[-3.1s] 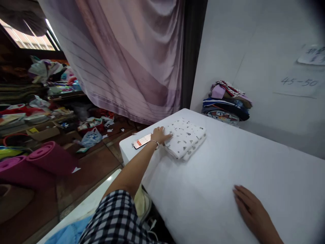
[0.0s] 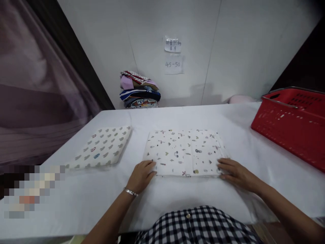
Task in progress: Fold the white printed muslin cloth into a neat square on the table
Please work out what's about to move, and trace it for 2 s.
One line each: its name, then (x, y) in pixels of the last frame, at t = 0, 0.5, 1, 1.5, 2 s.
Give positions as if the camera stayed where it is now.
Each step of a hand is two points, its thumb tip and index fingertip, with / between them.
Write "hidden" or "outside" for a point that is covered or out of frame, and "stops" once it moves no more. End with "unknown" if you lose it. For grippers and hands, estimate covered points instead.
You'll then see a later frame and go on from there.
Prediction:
white printed muslin cloth: (185, 153) (187, 152) (189, 160) (187, 137) (187, 143)
left hand: (154, 172)/(156, 164) (147, 156)/(151, 154) (148, 161)/(147, 166) (156, 110)/(154, 106) (167, 160)/(167, 159)
right hand: (224, 176)/(217, 166) (227, 158)/(224, 157) (230, 178)/(225, 171) (222, 107)/(221, 105) (224, 152)/(226, 153)

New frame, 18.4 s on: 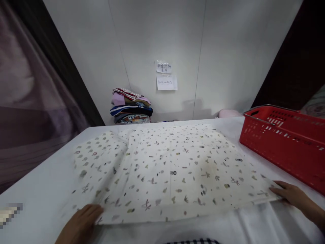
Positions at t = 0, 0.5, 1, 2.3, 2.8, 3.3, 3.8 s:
white printed muslin cloth: (173, 173) (174, 173) (161, 176) (156, 178) stops
left hand: (91, 222)/(103, 213) (136, 189)/(138, 186) (170, 150)/(172, 151) unknown

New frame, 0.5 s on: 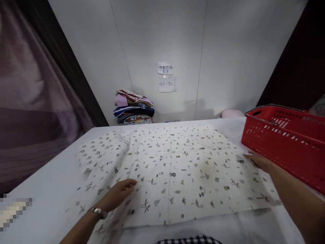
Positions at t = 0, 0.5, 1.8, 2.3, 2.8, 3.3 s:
white printed muslin cloth: (174, 174) (161, 176) (156, 177) stops
left hand: (135, 188)/(138, 185) (170, 150)/(172, 151) unknown
right hand: (243, 153)/(247, 152) (197, 176)/(187, 163) (154, 148)/(152, 149) (151, 152)/(148, 152) (153, 151)/(149, 149) (152, 151)/(148, 149)

